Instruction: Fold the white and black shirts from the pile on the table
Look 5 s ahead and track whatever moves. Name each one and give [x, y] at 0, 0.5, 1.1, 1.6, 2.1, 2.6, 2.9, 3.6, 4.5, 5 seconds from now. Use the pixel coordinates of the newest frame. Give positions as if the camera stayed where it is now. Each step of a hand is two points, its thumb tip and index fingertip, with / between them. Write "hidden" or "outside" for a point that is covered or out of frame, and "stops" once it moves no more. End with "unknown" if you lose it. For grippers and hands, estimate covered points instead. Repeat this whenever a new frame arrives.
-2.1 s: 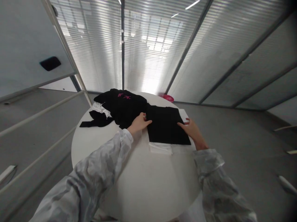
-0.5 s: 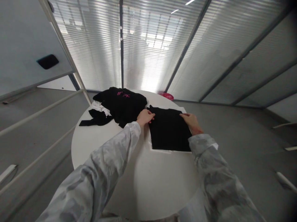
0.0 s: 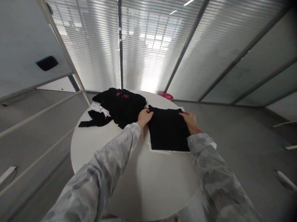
folded plain black shirt: [168, 129] [169, 126] [169, 128] [168, 128] [175, 126] [183, 122] [186, 124] [169, 124] [171, 124] [167, 115]
stack of folded white shirts: [168, 152] [168, 152] [168, 152] [168, 152] [168, 152] [168, 152] [168, 152] [170, 148] [167, 148] [161, 134]
left hand: [153, 113]/[151, 114] [151, 108]/[152, 110] [154, 119]/[150, 119] [152, 116]/[150, 118] [153, 114]/[149, 111] [156, 110]/[153, 107] [169, 133]/[168, 121] [159, 151]/[164, 141] [154, 148]/[154, 133] [153, 141]/[153, 130]

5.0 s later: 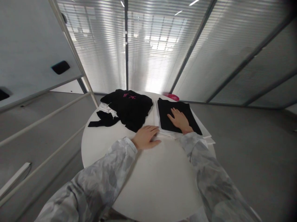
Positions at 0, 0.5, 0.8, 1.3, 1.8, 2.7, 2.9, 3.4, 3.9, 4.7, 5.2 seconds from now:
stack of folded white shirts: [173, 136] [181, 137] stops
black T-shirt with pink lettering: [130, 107] [130, 107] [130, 107] [130, 107] [133, 110] [139, 117] [139, 117] [148, 118] [146, 123] [146, 124] [160, 120]
left hand: [161, 142]/[160, 132] [157, 140]/[158, 133] [151, 137]/[151, 137] [133, 127]/[134, 124] [143, 132]/[142, 132] [142, 130]/[141, 129] [143, 132]/[142, 130] [140, 124]/[140, 123] [145, 135]/[145, 117] [138, 129]/[142, 126] [127, 115]/[124, 108]
right hand: [169, 115]/[171, 109] [168, 123]/[171, 114] [159, 129]/[161, 120] [145, 130]/[144, 122] [151, 130]/[146, 125] [152, 126]/[153, 120] [153, 125]/[152, 123] [176, 121]/[175, 115] [159, 123]/[159, 120] [158, 128]/[155, 126] [194, 115]/[193, 113]

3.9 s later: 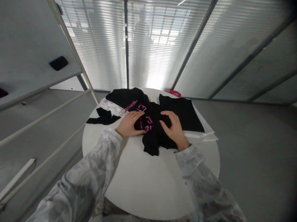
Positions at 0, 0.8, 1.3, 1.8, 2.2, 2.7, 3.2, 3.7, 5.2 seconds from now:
black T-shirt with pink lettering: [148, 120] [147, 121] [162, 117] [162, 120] [155, 122] [153, 123] [151, 128] [145, 125] [142, 124]
left hand: [146, 132]/[146, 114] [139, 126]/[143, 124] [128, 112]/[124, 105] [132, 114]/[132, 107] [151, 146]/[156, 129] [152, 139]/[151, 137] [150, 138]/[153, 122] [139, 118]/[136, 119] unknown
right hand: [161, 120]/[161, 117] [159, 125]/[157, 123] [198, 111]/[197, 109] [187, 111]/[184, 104] [164, 120]/[165, 108] [158, 130]/[159, 114] [156, 129]/[156, 124] [160, 127]/[159, 119] [161, 118]/[165, 114]

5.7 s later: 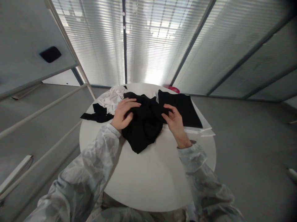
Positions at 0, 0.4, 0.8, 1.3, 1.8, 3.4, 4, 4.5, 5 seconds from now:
black T-shirt with pink lettering: [142, 121] [142, 119] [140, 118] [141, 119] [145, 121] [144, 113] [150, 114] [143, 121] [148, 114]
left hand: [137, 113]/[139, 106] [139, 116]/[135, 113] [136, 110]/[131, 110] [126, 102]/[123, 104] [150, 113]/[157, 103] [133, 102]/[133, 99] [137, 113]/[139, 110] [134, 105]/[131, 104] [128, 89]/[124, 76]
right hand: [162, 113]/[164, 107] [157, 116]/[160, 111] [145, 128]/[148, 125] [166, 122]/[167, 122] [170, 124]/[172, 124] [158, 116]/[161, 114] [164, 110]/[163, 108] [163, 108]/[166, 112] [171, 94]/[180, 88]

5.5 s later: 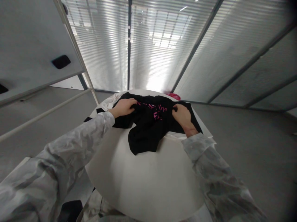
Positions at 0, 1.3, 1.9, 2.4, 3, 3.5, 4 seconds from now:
black T-shirt with pink lettering: [148, 120] [147, 136] [146, 138] [145, 138] [146, 136] [145, 139] [144, 139]
left hand: [133, 108]/[137, 106] [134, 106]/[132, 106] [126, 101]/[123, 100] [132, 119]/[134, 110] [130, 91]/[129, 94] [137, 121]/[134, 117] [140, 119]/[137, 116]
right hand: [174, 110]/[173, 108] [162, 117]/[161, 114] [175, 117]/[175, 118] [161, 115]/[161, 111] [179, 96]/[176, 96] [169, 119]/[168, 117] [160, 120]/[159, 110]

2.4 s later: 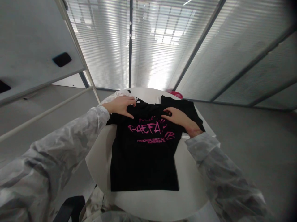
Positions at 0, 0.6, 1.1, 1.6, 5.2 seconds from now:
black T-shirt with pink lettering: [147, 137] [148, 134] [147, 138] [146, 137] [146, 131]
left hand: [133, 118]/[135, 108] [132, 88]/[130, 92] [139, 120]/[136, 115] [141, 117]/[139, 114] [114, 91]/[110, 85]
right hand: [163, 113]/[163, 109] [181, 94]/[179, 94] [172, 117]/[170, 116] [162, 118]/[161, 108] unknown

